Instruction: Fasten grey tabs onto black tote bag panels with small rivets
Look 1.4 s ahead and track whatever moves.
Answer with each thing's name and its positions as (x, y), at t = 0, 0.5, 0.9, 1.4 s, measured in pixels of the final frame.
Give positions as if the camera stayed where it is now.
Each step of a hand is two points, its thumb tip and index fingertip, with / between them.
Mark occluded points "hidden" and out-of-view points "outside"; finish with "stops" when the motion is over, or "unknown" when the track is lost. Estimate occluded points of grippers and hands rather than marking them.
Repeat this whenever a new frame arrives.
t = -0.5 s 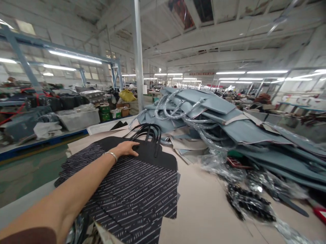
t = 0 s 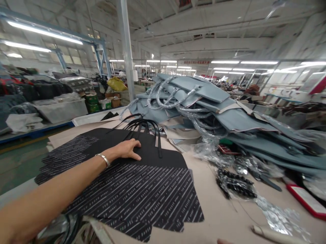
black striped tote bag panel: (138, 183) (159, 243) outside outside
left hand: (139, 157)/(140, 149) (163, 204)/(162, 182) (159, 213)/(156, 201) outside

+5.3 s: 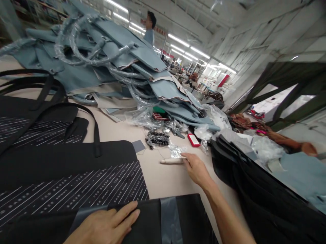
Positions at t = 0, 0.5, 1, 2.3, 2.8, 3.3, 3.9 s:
black striped tote bag panel: (132, 224) (135, 223) (137, 223) outside outside outside outside
white wrapped rivet setting tool: (172, 161) (172, 161) (172, 161) (172, 161) (172, 161) (170, 161) (156, 206)
small silver washer: hidden hidden (170, 151) (136, 207) (136, 204) (138, 207) (136, 209)
right hand: (186, 160)/(181, 156) (176, 155)/(172, 151) (174, 156)/(169, 154) (142, 205)/(130, 200) (143, 202)/(132, 195) (171, 161)/(172, 157) (178, 175)/(180, 197)

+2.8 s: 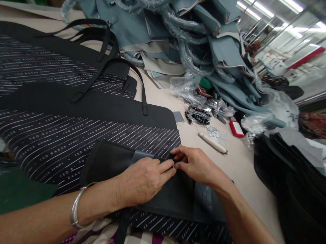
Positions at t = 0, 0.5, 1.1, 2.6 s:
white wrapped rivet setting tool: (213, 143) (210, 140) (197, 173) (169, 150)
left hand: (164, 180)/(175, 172) (163, 178)/(175, 173) (165, 180)/(174, 173) (165, 183)/(169, 181)
right hand: (180, 165)/(171, 156) (210, 141)/(210, 138) (231, 156)/(221, 175) (158, 146)/(174, 163)

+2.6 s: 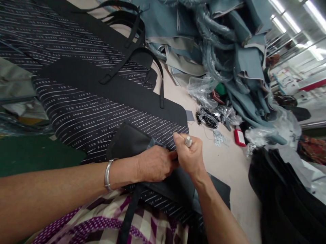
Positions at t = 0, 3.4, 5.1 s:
black striped tote bag panel: (107, 108) (107, 108) (129, 131)
left hand: (171, 171)/(175, 170) (161, 132)/(169, 119) (137, 98)/(140, 90)
right hand: (176, 137)/(187, 154) (236, 174)/(234, 169) (193, 155)/(189, 154)

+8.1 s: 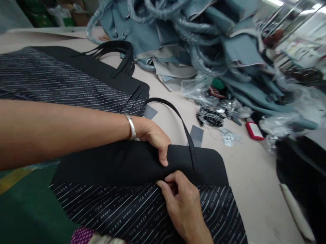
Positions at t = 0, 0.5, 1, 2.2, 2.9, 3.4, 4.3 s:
black striped tote bag panel: (148, 193) (188, 165) (184, 168) (176, 161) (174, 163) (176, 164) hidden
white wrapped rivet setting tool: (296, 213) (296, 213) (296, 213) (296, 213) (296, 213) (296, 213) (294, 197)
right hand: (165, 182)/(168, 188) (244, 193)/(232, 183) (227, 214)/(209, 188) unknown

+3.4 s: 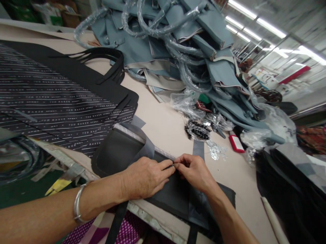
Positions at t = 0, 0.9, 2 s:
white wrapped rivet setting tool: (274, 220) (272, 209) (193, 171)
right hand: (176, 165)/(174, 166) (271, 210)/(271, 203) (224, 159)/(214, 165)

